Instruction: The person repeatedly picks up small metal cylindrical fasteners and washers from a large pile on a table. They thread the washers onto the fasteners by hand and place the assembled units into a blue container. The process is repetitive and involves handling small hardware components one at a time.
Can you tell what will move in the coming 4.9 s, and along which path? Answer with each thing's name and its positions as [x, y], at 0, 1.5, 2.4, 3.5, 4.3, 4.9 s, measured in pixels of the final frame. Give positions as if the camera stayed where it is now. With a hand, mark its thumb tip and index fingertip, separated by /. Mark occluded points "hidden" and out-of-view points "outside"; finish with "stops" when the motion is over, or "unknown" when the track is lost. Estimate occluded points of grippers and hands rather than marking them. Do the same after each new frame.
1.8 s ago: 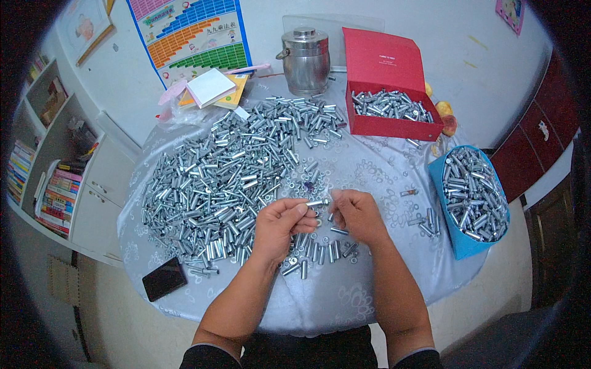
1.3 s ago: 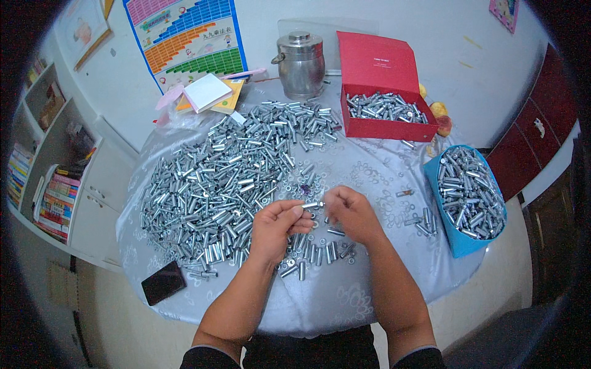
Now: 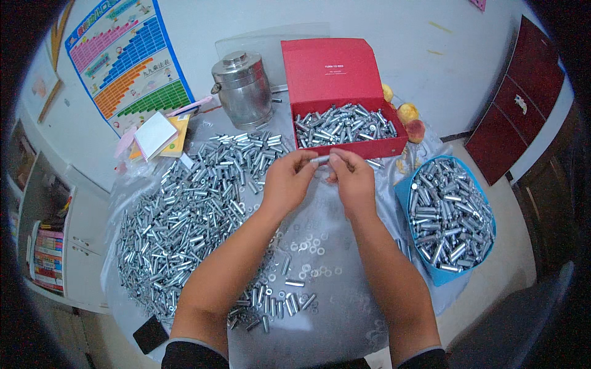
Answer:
red cardboard box of bolts: [344, 120] [341, 126] [331, 144] stops
silver threaded bolt: hidden hidden [212, 258] [232, 265] [237, 265] [249, 277]
silver metal sleeve: hidden hidden [276, 234] [257, 273] [252, 272] [256, 281]
left hand: [314, 164]/[313, 159] [305, 171]/[300, 167] [213, 263]/[210, 259] [223, 266]/[223, 252] [227, 266]/[232, 253] [244, 276]/[249, 266]
right hand: [333, 156]/[331, 153] [330, 168]/[336, 158] [279, 237]/[281, 230] [260, 278]/[256, 268] [259, 278]/[254, 268] [253, 285]/[248, 273]

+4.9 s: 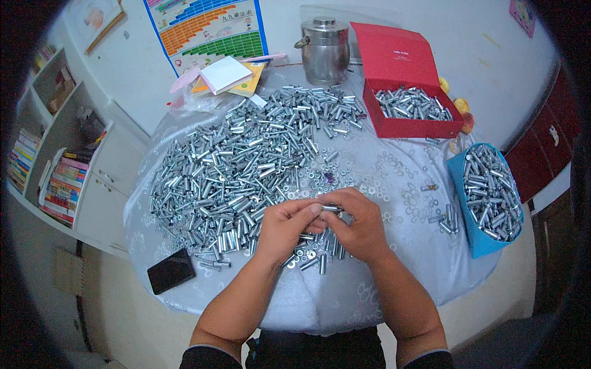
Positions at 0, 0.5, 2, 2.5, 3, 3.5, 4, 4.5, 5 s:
silver metal sleeve: [331, 208] hidden [326, 204] [329, 204] [347, 195] [348, 198] [364, 192] [355, 191] [344, 194]
left hand: [315, 206]/[319, 200] [316, 210]/[323, 205] [314, 208]/[317, 200] [315, 208]/[321, 197] [302, 199]/[306, 194] stops
right hand: [327, 213]/[326, 199] [329, 210]/[332, 207] [344, 211]/[343, 203] [340, 212]/[337, 201] [348, 204]/[349, 193] [352, 205]/[351, 193] [375, 185]/[362, 188] [357, 198]/[358, 187] [351, 199]/[351, 190]

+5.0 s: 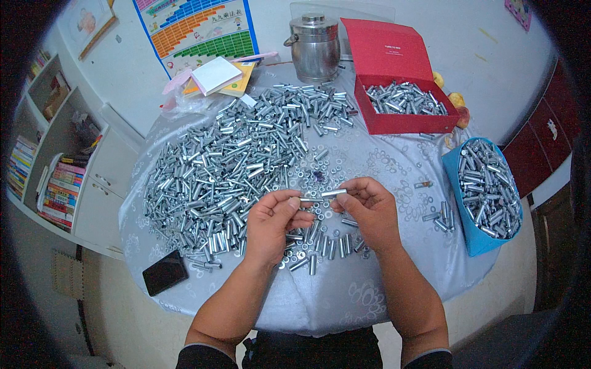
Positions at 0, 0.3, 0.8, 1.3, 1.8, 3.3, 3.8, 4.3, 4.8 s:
silver threaded bolt: [307, 200] [307, 199] [308, 204] [309, 199] [314, 200] [291, 187] [296, 189] [314, 199] [313, 199]
silver metal sleeve: [334, 193] [329, 197] [317, 205] [310, 199] [314, 200] [291, 187] [296, 189] [314, 199] [313, 199]
small metal washer: hidden hidden hidden [366, 186] [339, 197] [296, 182] [303, 186] hidden hidden
left hand: [294, 200]/[298, 195] [293, 199]/[298, 194] [305, 209]/[310, 199] [296, 201]/[302, 196] [300, 202]/[306, 197] [275, 193]/[286, 190] [282, 194]/[291, 193] [299, 202]/[307, 201] [297, 200]/[305, 202]
right hand: [341, 198]/[342, 188] [338, 205]/[338, 195] [327, 212]/[327, 209] [368, 191]/[370, 186] [343, 196]/[344, 194] [317, 213]/[316, 208] [332, 205]/[335, 203] [334, 193]/[331, 193] [328, 202]/[329, 194]

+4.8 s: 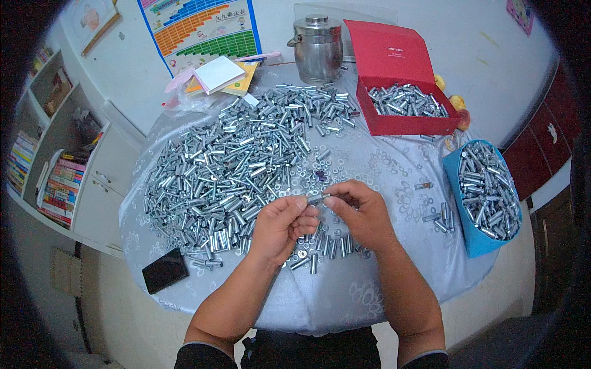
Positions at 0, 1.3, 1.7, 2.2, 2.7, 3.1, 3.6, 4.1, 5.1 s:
silver threaded bolt: [315, 198] [316, 201] [319, 203] [318, 202] [319, 202] [319, 205] [322, 206] [352, 232] [415, 222]
silver metal sleeve: [315, 198] [316, 201] [319, 203] [318, 202] [319, 202] [319, 205] [322, 206] [354, 232] [415, 222]
left hand: [299, 200]/[307, 201] [302, 202]/[307, 199] [304, 205]/[311, 202] [303, 204]/[309, 201] [304, 204]/[309, 201] [306, 206]/[311, 202] [310, 207]/[315, 202] [346, 237]/[351, 228] [410, 209]/[409, 215]
right hand: [330, 201]/[330, 194] [333, 205]/[331, 192] [337, 194]/[335, 201] [335, 202]/[335, 208] [335, 198]/[333, 207] [333, 203]/[333, 205] [333, 204]/[333, 204] [367, 235]/[364, 229] [426, 227]/[420, 223]

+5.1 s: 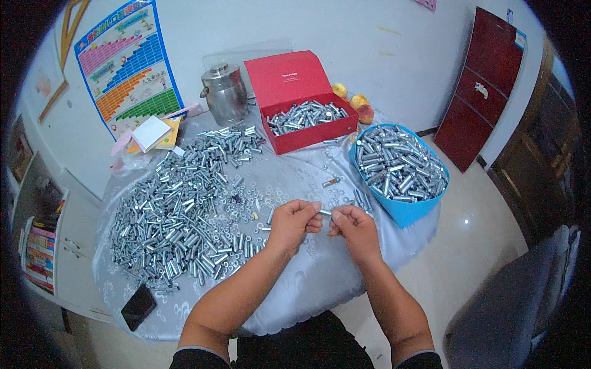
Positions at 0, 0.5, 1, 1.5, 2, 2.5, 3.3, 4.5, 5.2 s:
silver threaded bolt: [325, 213] [320, 187] [366, 173] [361, 177] hidden hidden hidden hidden hidden
silver metal sleeve: [325, 213] [320, 187] [366, 173] [361, 177] hidden hidden hidden hidden hidden
silver threaded bolt: hidden hidden hidden hidden hidden hidden hidden [240, 216] [226, 213]
silver metal sleeve: [271, 216] [271, 216] [271, 216] [271, 216] [271, 216] [271, 216] [271, 216] [250, 202] [225, 212]
left hand: [316, 204]/[319, 210] [310, 188]/[313, 185] [362, 169]/[362, 163] [352, 174]/[354, 169] [232, 180]/[237, 178] [195, 212]/[199, 208] [211, 218]/[208, 218] [232, 225]/[234, 223] [223, 218]/[226, 212]
right hand: [336, 214]/[332, 213] [331, 190]/[328, 187] [369, 188]/[381, 176] [368, 195]/[379, 182] [356, 192]/[361, 181] [292, 172]/[296, 164] [279, 209]/[273, 202] [256, 201]/[253, 194] [257, 204]/[257, 205]

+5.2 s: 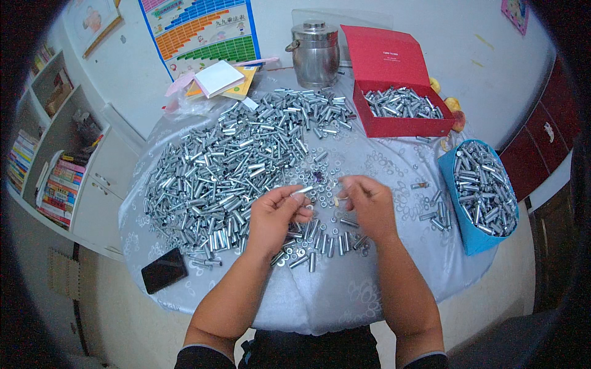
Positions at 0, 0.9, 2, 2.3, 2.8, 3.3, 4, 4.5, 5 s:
silver threaded bolt: [303, 191] [287, 179] [315, 198] [315, 197] [313, 194] [315, 197] [316, 196] [306, 190] [312, 193]
silver metal sleeve: [305, 190] [287, 179] [315, 198] [314, 197] [313, 195] [315, 197] [316, 196] [306, 190] [311, 193]
small metal washer: hidden hidden [333, 193] [330, 193] [320, 193] [323, 195] hidden hidden hidden
small metal washer: hidden hidden hidden hidden hidden [342, 200] [326, 194] hidden hidden
left hand: [299, 196]/[303, 189] [278, 185]/[282, 179] [301, 198]/[311, 196] [300, 198]/[311, 195] [298, 196]/[310, 195] [301, 197]/[310, 195] [302, 197]/[312, 196] [293, 192]/[303, 189] [298, 195]/[307, 192]
right hand: [343, 189]/[341, 189] [347, 196]/[347, 191] [337, 193]/[337, 191] [335, 195]/[332, 191] [344, 200]/[343, 193] [345, 204]/[347, 201] [332, 199]/[330, 193] [335, 207]/[337, 200] [333, 196]/[334, 185]

